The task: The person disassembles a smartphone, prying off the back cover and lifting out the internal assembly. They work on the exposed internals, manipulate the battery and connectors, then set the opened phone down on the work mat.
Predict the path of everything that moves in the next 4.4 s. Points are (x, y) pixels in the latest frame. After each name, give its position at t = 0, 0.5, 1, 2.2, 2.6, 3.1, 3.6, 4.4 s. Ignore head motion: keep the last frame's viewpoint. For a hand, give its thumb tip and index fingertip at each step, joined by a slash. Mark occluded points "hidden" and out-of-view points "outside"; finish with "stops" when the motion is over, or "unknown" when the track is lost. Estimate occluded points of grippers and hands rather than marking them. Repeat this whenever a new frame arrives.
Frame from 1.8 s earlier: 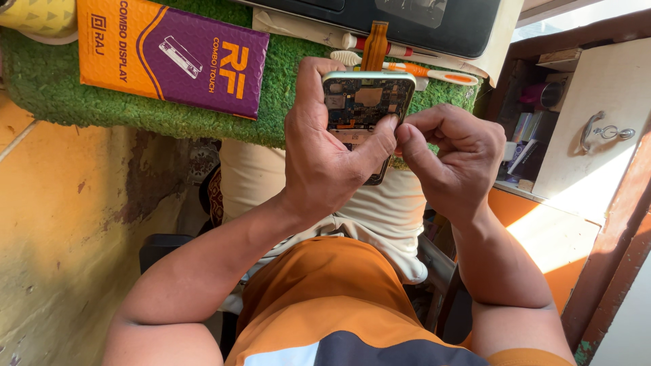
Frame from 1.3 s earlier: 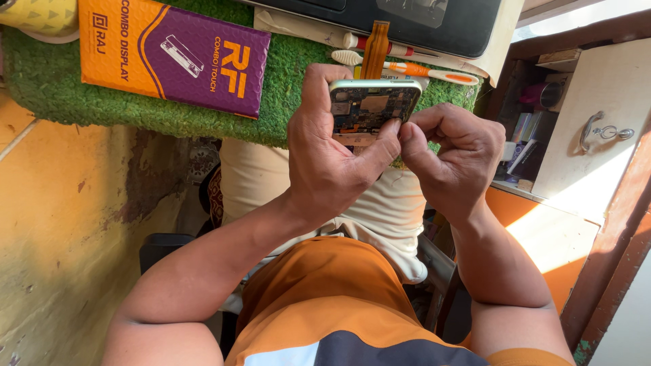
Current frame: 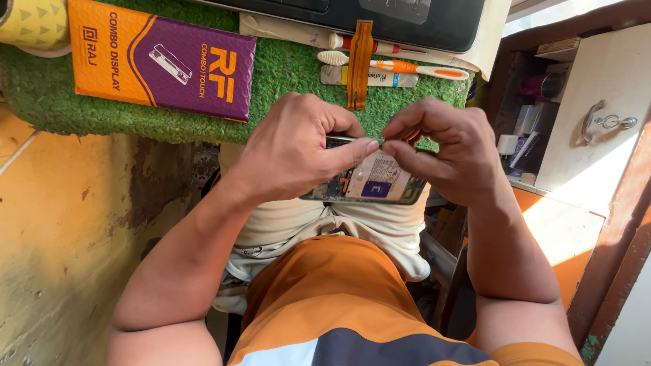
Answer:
opened smartphone with pale green frame: (366, 171) (382, 154) (390, 160) (391, 152) (394, 151) (393, 161) (394, 153) (401, 152)
left hand: (373, 147)/(362, 146) (377, 122)/(369, 131) (369, 140)/(377, 138) (375, 136)/(385, 121) (381, 135)/(383, 125) (370, 142)/(381, 135) (372, 140)/(378, 140) (376, 150)/(392, 133)
right hand: (393, 140)/(396, 126) (399, 128)/(408, 111) (410, 130)/(421, 124) (421, 143)/(429, 133) (420, 134)/(437, 135) (416, 138)/(434, 101) (427, 132)/(440, 87) (436, 117)/(453, 117)

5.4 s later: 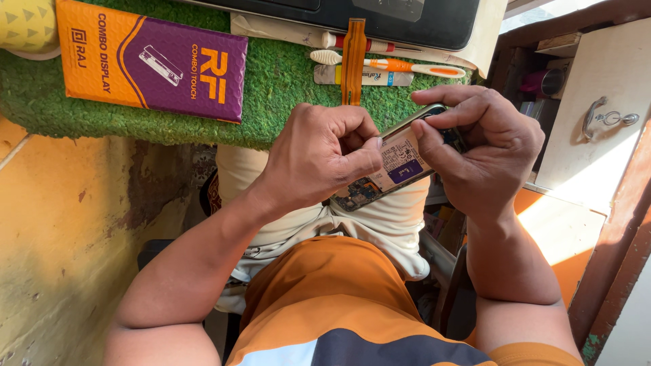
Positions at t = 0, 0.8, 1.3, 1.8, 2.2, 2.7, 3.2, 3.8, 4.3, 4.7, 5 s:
opened smartphone with pale green frame: (395, 159) (383, 169) (382, 168) (378, 172) (376, 175) (370, 179) (373, 179) (378, 170) stops
left hand: (378, 147)/(369, 151) (390, 143)/(377, 149) (384, 143)/(368, 150) (388, 139)/(361, 153) (390, 138)/(357, 155) (385, 138)/(358, 156) (392, 141)/(357, 159) (393, 131)/(385, 136) (394, 142)/(383, 139) (396, 145)/(384, 142) (394, 148)/(380, 145)
right hand: (418, 123)/(434, 127) (403, 137)/(419, 135) (414, 141)/(436, 116) (410, 142)/(426, 119) (413, 142)/(423, 120) (414, 139)/(425, 129) (412, 143)/(422, 135) (415, 140)/(426, 134) (407, 140)/(418, 133) (405, 142)/(418, 134) (406, 145)/(419, 140)

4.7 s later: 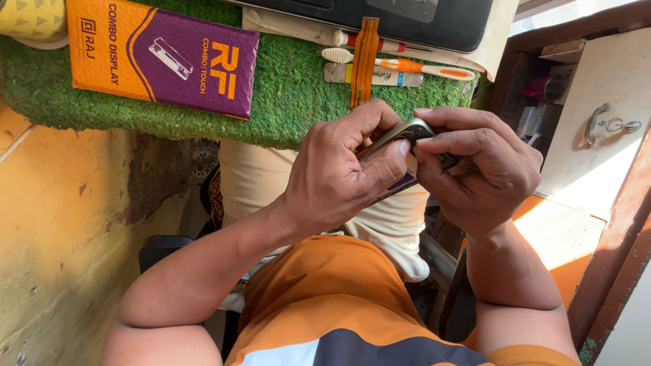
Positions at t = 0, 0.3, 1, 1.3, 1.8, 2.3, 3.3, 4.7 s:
opened smartphone with pale green frame: (389, 169) (389, 169) (388, 168) (393, 165) (398, 161) (398, 165) (404, 167) (411, 168)
left hand: (409, 146)/(395, 143) (406, 149)/(391, 146) (408, 150)/(393, 142) (409, 150)/(394, 145) (415, 163)/(401, 145) (418, 169)/(401, 149) (420, 172)/(402, 147) (418, 175)/(411, 147)
right hand: (415, 143)/(430, 136) (417, 147)/(431, 142) (416, 148)/(440, 134) (428, 152)/(455, 131) (430, 153)/(452, 143) (427, 157)/(452, 150) (430, 159)/(458, 149) (422, 163)/(448, 158)

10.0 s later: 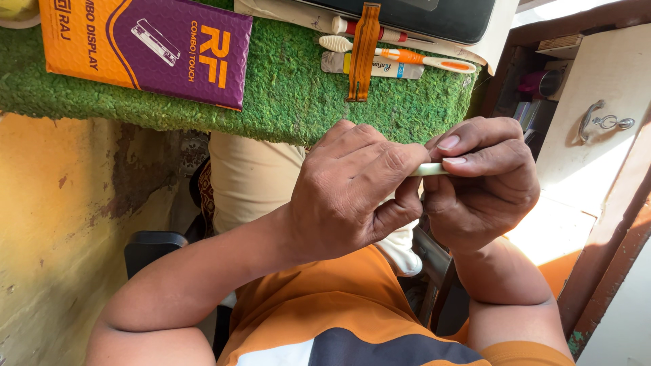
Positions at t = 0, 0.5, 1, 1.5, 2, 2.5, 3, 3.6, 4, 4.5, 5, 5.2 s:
left hand: (418, 180)/(426, 154) (416, 173)/(419, 143) (412, 172)/(413, 145) (417, 177)/(423, 144) (416, 179)/(425, 145) (417, 180)/(429, 150) (420, 183)/(433, 152) (420, 183)/(433, 152) (420, 184)/(431, 156) (419, 181)/(436, 155) (414, 182)/(434, 154) (417, 181)/(431, 151)
right hand: (428, 175)/(455, 165) (429, 157)/(453, 149) (427, 157)/(451, 146) (429, 161)/(452, 153) (428, 162)/(454, 156) (427, 163)/(454, 158) (429, 169)/(456, 163) (431, 171)/(457, 162) (427, 177)/(456, 165) (425, 176)/(453, 166) (428, 178)/(453, 169) (427, 163)/(452, 161)

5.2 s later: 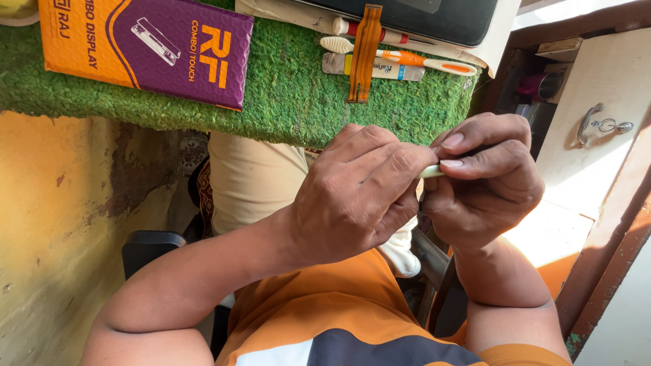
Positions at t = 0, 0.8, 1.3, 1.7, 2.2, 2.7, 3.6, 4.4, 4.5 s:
opened smartphone with pale green frame: (427, 173) (411, 152) (427, 154) (431, 161) (432, 163) (439, 166) stops
left hand: (417, 184)/(432, 154) (403, 156)/(414, 119) (418, 172)/(438, 120) (418, 183)/(439, 129) (420, 184)/(438, 131) (413, 188)/(439, 137) (414, 192)/(446, 141) (413, 187)/(444, 141) (413, 187)/(444, 140)
right hand: (427, 166)/(452, 165) (425, 133)/(448, 115) (439, 154)/(447, 150) (442, 151)/(450, 151) (442, 159)/(451, 155) (448, 169)/(480, 164) (446, 172)/(488, 169) (450, 169)/(485, 163) (450, 163)/(486, 155)

